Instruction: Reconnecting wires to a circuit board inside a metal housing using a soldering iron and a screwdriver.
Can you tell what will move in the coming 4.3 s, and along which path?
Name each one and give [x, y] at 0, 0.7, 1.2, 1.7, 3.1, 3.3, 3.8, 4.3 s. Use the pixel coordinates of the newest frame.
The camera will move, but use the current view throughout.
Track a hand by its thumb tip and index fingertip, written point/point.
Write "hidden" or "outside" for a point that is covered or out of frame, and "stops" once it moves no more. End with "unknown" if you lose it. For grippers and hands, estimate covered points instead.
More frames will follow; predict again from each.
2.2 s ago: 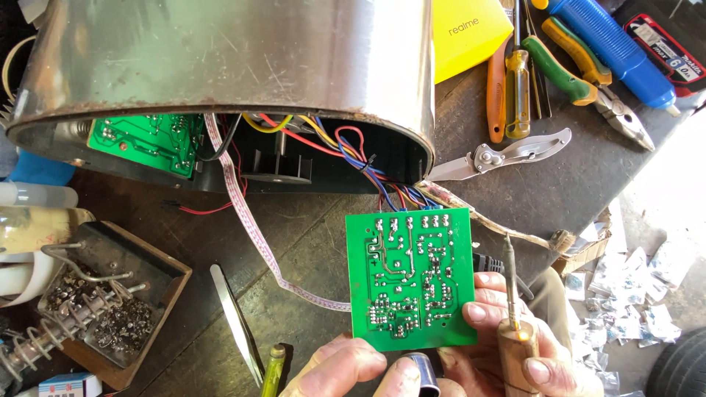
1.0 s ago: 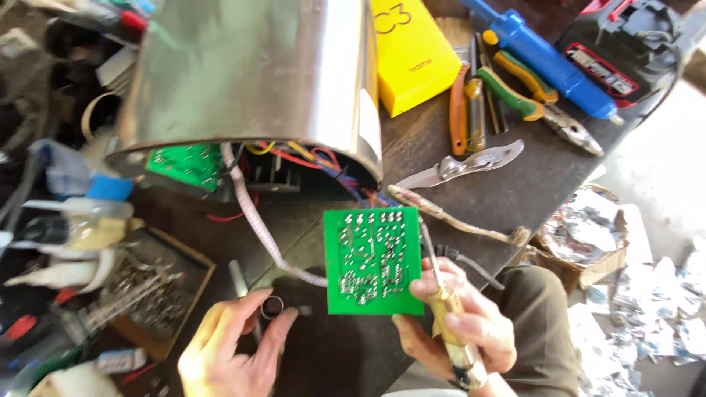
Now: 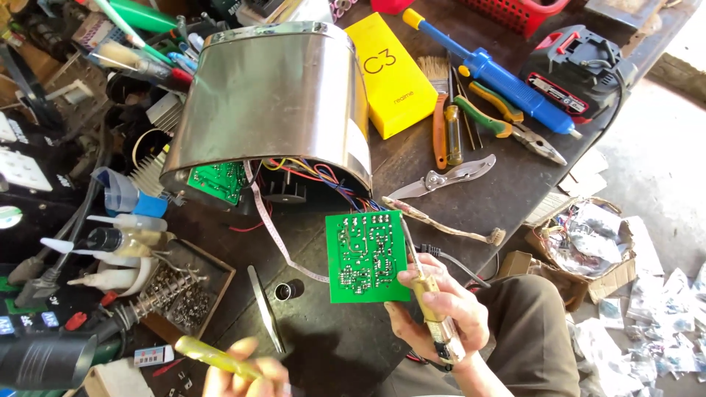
soldering iron: [430, 301] [431, 295] [428, 296] [430, 295] [426, 296] [426, 295] [434, 296] [445, 312]
translucent yellow tester screwdriver: [226, 362] [261, 282] [276, 268] [278, 280] [270, 281] [270, 283] stops
left hand: [272, 367]/[260, 334] [305, 284]/[312, 280] [319, 274]/[324, 279] [337, 289]/[334, 280] [334, 281]/[332, 276] [334, 283]/[332, 276] stops
right hand: [388, 308]/[430, 299] [391, 305]/[432, 297] [390, 305]/[429, 298] [391, 306]/[431, 296] [386, 304]/[423, 298] [387, 304]/[426, 299] [393, 310]/[438, 298] [456, 333]/[445, 303]

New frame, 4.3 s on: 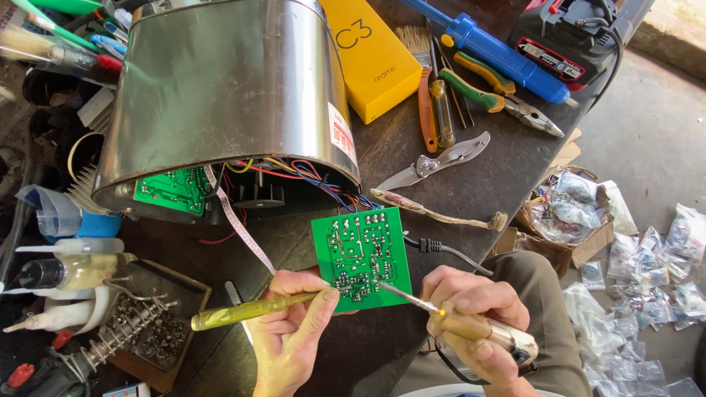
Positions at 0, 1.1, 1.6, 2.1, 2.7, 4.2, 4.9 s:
soldering iron: [461, 323] [445, 326] [443, 325] stops
right hand: [478, 348]/[461, 313] [437, 327]/[432, 317] stops

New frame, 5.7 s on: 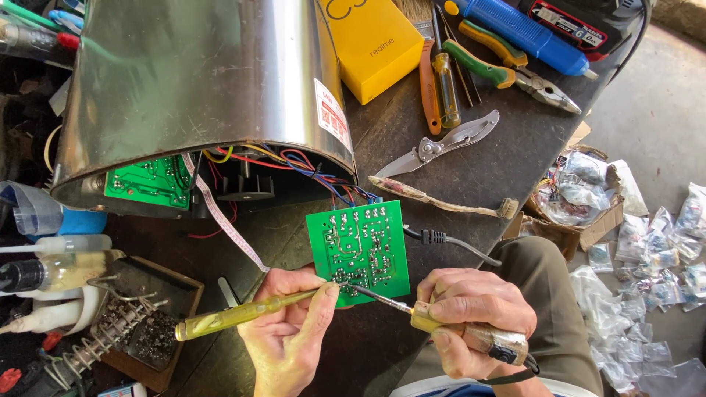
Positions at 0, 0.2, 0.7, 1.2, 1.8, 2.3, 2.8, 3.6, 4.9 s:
soldering iron: [445, 324] [449, 327] [446, 325] [445, 324] [444, 322] [444, 322] [443, 321] [474, 297] [456, 323]
right hand: [438, 330]/[432, 314] [441, 329]/[435, 315] [440, 329]/[435, 314] [441, 330]/[434, 314] [440, 329]/[433, 311] [439, 327]/[433, 314] [437, 322]/[432, 310] [502, 328]/[480, 300] [418, 345]/[468, 322]

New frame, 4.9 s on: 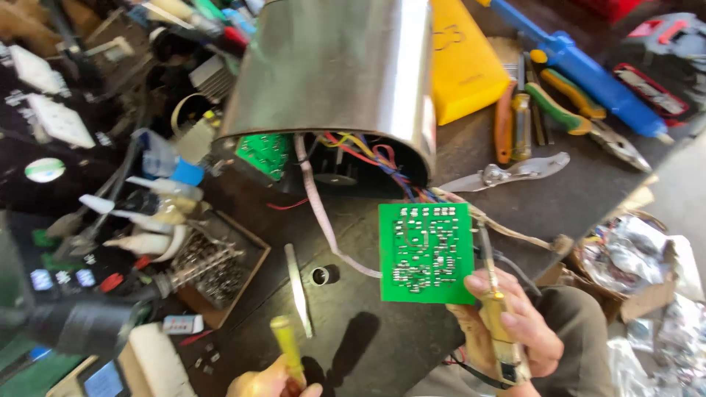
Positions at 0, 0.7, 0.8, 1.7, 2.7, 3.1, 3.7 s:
soldering iron: [499, 322] [496, 310] [497, 310] [510, 309] [512, 308] stops
small black magnifying loupe: [322, 276] [322, 276] [323, 273] [426, 294] [434, 315] stops
right hand: [458, 335]/[511, 322] [507, 315]/[473, 277] [507, 314]/[475, 277] [465, 311]/[524, 316] [467, 313]/[514, 310] [466, 317]/[523, 318] [470, 320]/[525, 313]

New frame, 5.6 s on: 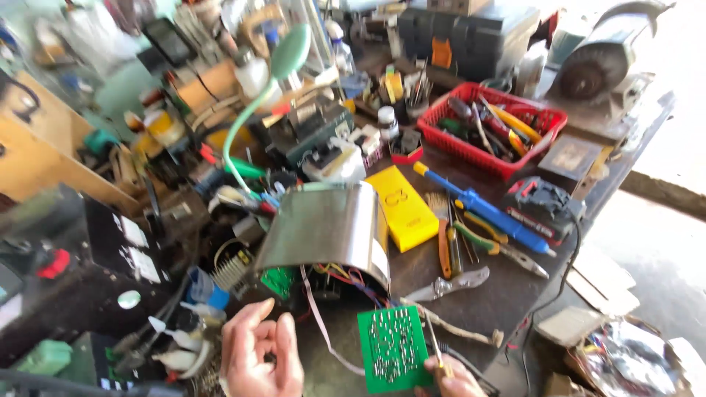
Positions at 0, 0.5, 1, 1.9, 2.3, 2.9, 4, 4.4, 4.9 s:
green circuit board: [395, 348] [396, 349] [397, 349] [395, 344] [395, 344] [385, 350] [379, 349] stops
soldering iron: [441, 366] [442, 369] [444, 371] [445, 379] [447, 384] [429, 394] outside outside [441, 393]
blue spool of solder wire: hidden hidden hidden [254, 294] outside outside outside outside outside
left hand: [285, 318]/[272, 306] [220, 237]/[211, 230] [273, 266]/[268, 254] [269, 307]/[243, 287] outside/[324, 383] outside/[352, 387] outside outside [337, 389]/[342, 388]

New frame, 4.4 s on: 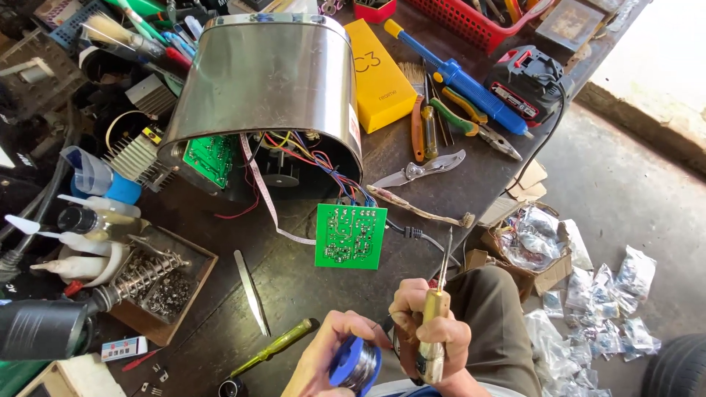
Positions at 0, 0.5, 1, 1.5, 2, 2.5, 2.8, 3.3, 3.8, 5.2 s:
soldering iron: [436, 311] [423, 274] [418, 273] [431, 274] [422, 264] [416, 280] [415, 288] [410, 307] [410, 307] [386, 314]
blue spool of solder wire: [355, 366] [310, 305] stops
left hand: [382, 392]/[371, 343] [301, 280]/[305, 278] [317, 271]/[309, 289] [315, 272]/[307, 289] [305, 271]/[300, 280] [311, 271]/[308, 275] [311, 266]/[314, 272] [314, 281]/[313, 292] [306, 278]/[305, 287] [303, 281]/[298, 292]
right hand: [425, 333]/[404, 322] [382, 278]/[410, 287] [373, 283]/[408, 284] [379, 289]/[419, 290] [432, 282]/[422, 254] [427, 295]/[411, 273] [426, 305]/[408, 283] [419, 329]/[399, 300] [412, 324]/[396, 295] [372, 313]/[367, 296]

